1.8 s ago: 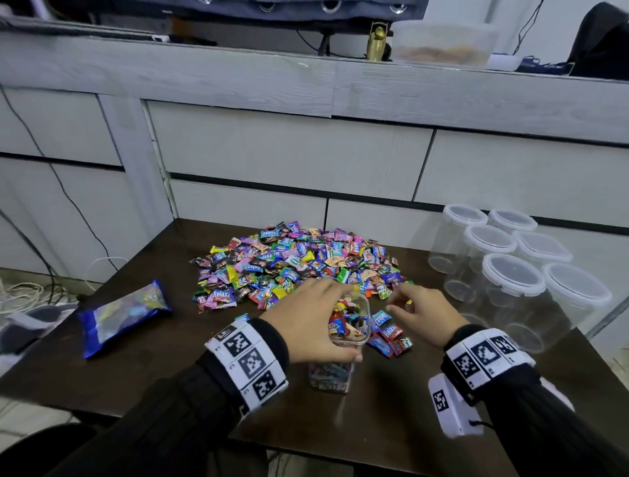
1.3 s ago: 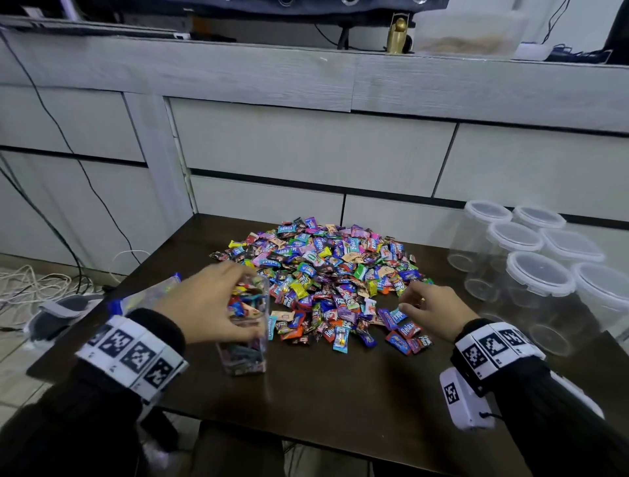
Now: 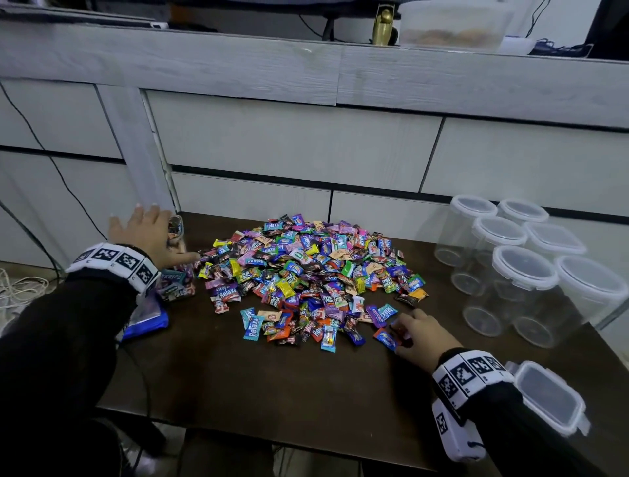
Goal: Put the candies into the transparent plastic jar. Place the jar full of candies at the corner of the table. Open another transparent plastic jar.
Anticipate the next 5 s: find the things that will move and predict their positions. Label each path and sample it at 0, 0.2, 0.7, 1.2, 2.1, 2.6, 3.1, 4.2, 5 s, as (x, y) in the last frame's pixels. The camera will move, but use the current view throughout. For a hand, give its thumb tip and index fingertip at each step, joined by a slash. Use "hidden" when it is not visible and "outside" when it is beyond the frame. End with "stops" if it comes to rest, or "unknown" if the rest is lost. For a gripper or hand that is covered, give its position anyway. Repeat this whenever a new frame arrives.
round clear plastic jar: (504, 292) (504, 292) (502, 294) (469, 337) (361, 362) (366, 368) (359, 359) (363, 356) (366, 357)
round clip-on lid: (525, 267) (525, 267) (524, 265) (487, 306) (369, 333) (375, 340) (367, 327) (372, 325) (375, 326)
left hand: (197, 257)/(167, 210) (254, 270)/(243, 234) (349, 401)/(359, 354) (347, 401)/(356, 356) (367, 379)/(372, 320) (368, 388)/(378, 323) (374, 387)/(365, 299) (382, 383)/(373, 319) (384, 373)/(375, 306)
right hand: (393, 346)/(390, 323) (405, 309)/(405, 291) (481, 282)/(510, 251) (452, 331)/(472, 285) (346, 292)/(355, 298) (349, 285)/(361, 301) (360, 303)/(382, 317) (363, 283)/(390, 312) (363, 291)/(378, 295)

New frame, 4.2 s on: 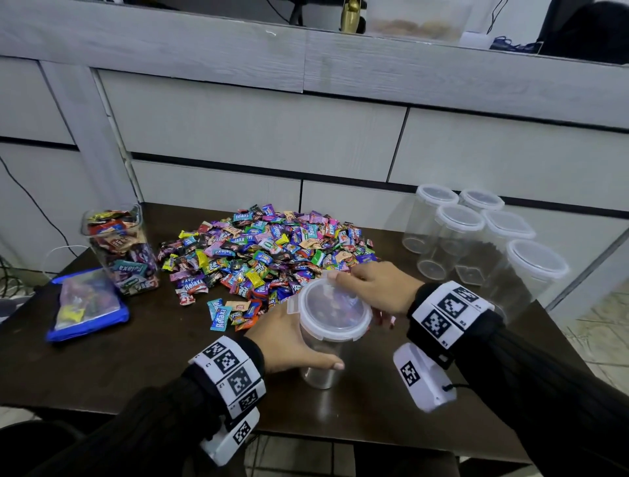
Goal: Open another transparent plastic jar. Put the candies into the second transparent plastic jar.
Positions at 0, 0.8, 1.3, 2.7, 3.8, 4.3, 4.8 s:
round clear plastic jar: (328, 339) (331, 341) (331, 341) (333, 344) (334, 351) stops
round clip-on lid: (335, 309) (338, 309) (339, 309) (432, 364) hidden hidden hidden
left hand: (345, 364)/(339, 303) (347, 355)/(341, 291) (346, 352)/(345, 292) (325, 381)/(326, 278) (296, 325)/(287, 275) (290, 305)/(291, 280) (291, 304)/(292, 280)
right hand: (328, 268)/(355, 296) (328, 277)/(344, 280) (333, 271)/(345, 275) (396, 377)/(413, 332) (302, 326)/(296, 276) (319, 313)/(313, 289) (317, 311)/(313, 286)

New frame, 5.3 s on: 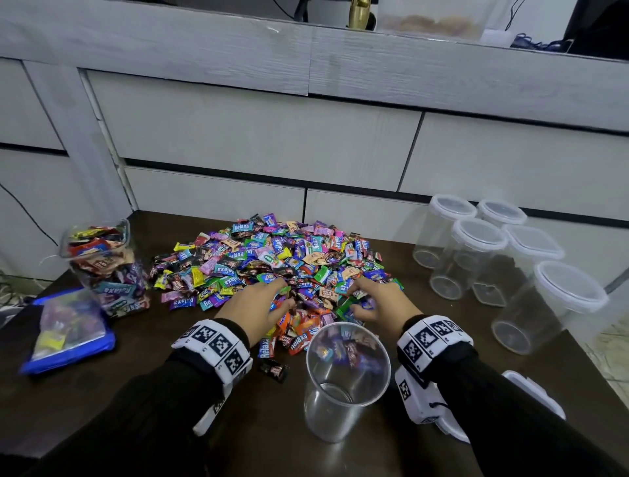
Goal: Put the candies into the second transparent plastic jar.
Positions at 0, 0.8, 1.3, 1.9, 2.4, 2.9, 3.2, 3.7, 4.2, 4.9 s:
handful of candies with orange wrapper: (270, 303) (341, 279) (367, 350) (369, 359) (329, 430) (329, 430) (329, 430) hidden hidden hidden
handful of candies with green wrapper: (366, 300) (387, 279) (390, 285) (389, 281) (391, 281) (397, 271) (365, 306) (345, 337) hidden hidden
left hand: (294, 297)/(285, 279) (366, 273)/(351, 269) (392, 346)/(382, 329) (388, 364)/(375, 347) (402, 374)/(372, 344) (371, 422)/(365, 307) (358, 424)/(346, 304) (360, 409)/(348, 287) (354, 404)/(353, 298) (304, 391)/(301, 276)
right hand: (353, 306)/(351, 294) (380, 283)/(379, 273) (386, 287)/(386, 277) (380, 283)/(380, 273) (383, 283)/(384, 272) (387, 270)/(387, 262) (357, 307)/(353, 296) (322, 349)/(319, 328) (317, 354)/(316, 341) (384, 306)/(391, 278)

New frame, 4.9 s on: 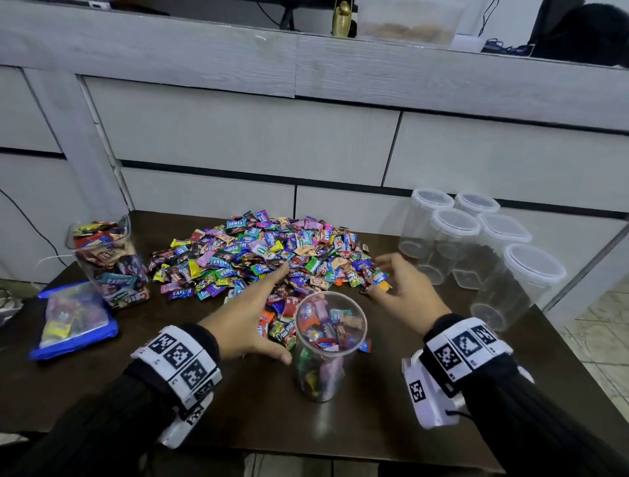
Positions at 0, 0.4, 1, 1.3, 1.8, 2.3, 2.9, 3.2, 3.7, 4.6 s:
handful of mixed wrapped candies: hidden hidden hidden hidden hidden (277, 283) (314, 235) (343, 294) (345, 311) hidden
handful of candies with purple wrapper: hidden hidden hidden hidden hidden (332, 285) (361, 263) (377, 264) (384, 269) (389, 255)
left hand: (296, 362)/(291, 261) (273, 345)/(254, 275) (293, 322)/(294, 275) (288, 305)/(292, 279) (292, 298)/(294, 276) (294, 283)/(280, 276) (336, 233)/(323, 233) (365, 293)/(351, 289) (358, 310)/(346, 301) (371, 333)/(354, 298)
right hand: (368, 287)/(375, 262) (342, 320)/(347, 295) (304, 320)/(296, 280) (310, 299)/(301, 281) (336, 293)/(316, 279) (324, 307)/(320, 284) (357, 272)/(348, 252) (367, 271)/(364, 258) (372, 278)/(366, 265) (377, 265)/(373, 253)

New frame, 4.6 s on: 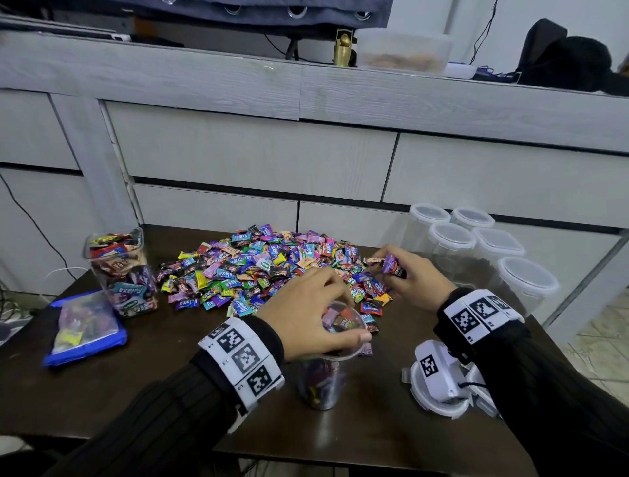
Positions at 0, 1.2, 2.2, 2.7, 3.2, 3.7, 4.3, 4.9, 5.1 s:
handful of candies with purple wrapper: (387, 266) (324, 323) hidden hidden hidden hidden hidden hidden hidden
handful of mixed wrapped candies: hidden hidden hidden hidden hidden hidden (270, 297) (267, 270) (288, 255)
handful of candies with red wrapper: hidden hidden hidden hidden hidden hidden (332, 293) (366, 278) (375, 275)
left hand: (370, 337)/(354, 306) (333, 372)/(332, 309) (269, 354)/(240, 284) (266, 336)/(248, 278) (285, 315)/(285, 279) (281, 308)/(285, 277) (286, 304)/(273, 288) (281, 263)/(270, 267) (300, 241)/(290, 247)
right hand: (376, 275)/(372, 263) (326, 338)/(305, 316) (351, 322)/(359, 311) (322, 312)/(349, 278) (302, 319)/(310, 275) (304, 317)/(307, 278) (328, 305)/(324, 290) (357, 282)/(352, 278) (362, 281)/(359, 274)

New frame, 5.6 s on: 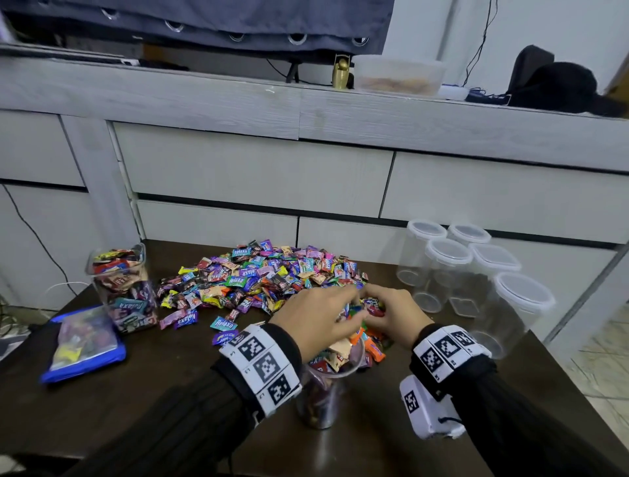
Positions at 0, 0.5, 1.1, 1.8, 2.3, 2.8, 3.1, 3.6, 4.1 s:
handful of mixed wrapped candies: (346, 317) (344, 336) (339, 345) (328, 354) hidden hidden hidden hidden hidden
handful of candies with red wrapper: (374, 307) (373, 304) (376, 302) (376, 277) (334, 334) (329, 335) (324, 353) (328, 351) (328, 351)
left hand: (366, 309)/(356, 303) (359, 333)/(351, 329) (367, 343)/(359, 334) (330, 390)/(333, 302) (336, 390)/(333, 318) (335, 388)/(331, 313) (337, 387)/(333, 320) (332, 389)/(332, 323) (332, 386)/(332, 320)
right hand: (356, 315)/(353, 307) (359, 312)/(356, 304) (361, 309)/(358, 299) (356, 283)/(354, 273) (316, 335)/(309, 323) (321, 329)/(308, 315) (315, 349)/(308, 341) (356, 291)/(349, 283) (346, 341)/(364, 321)

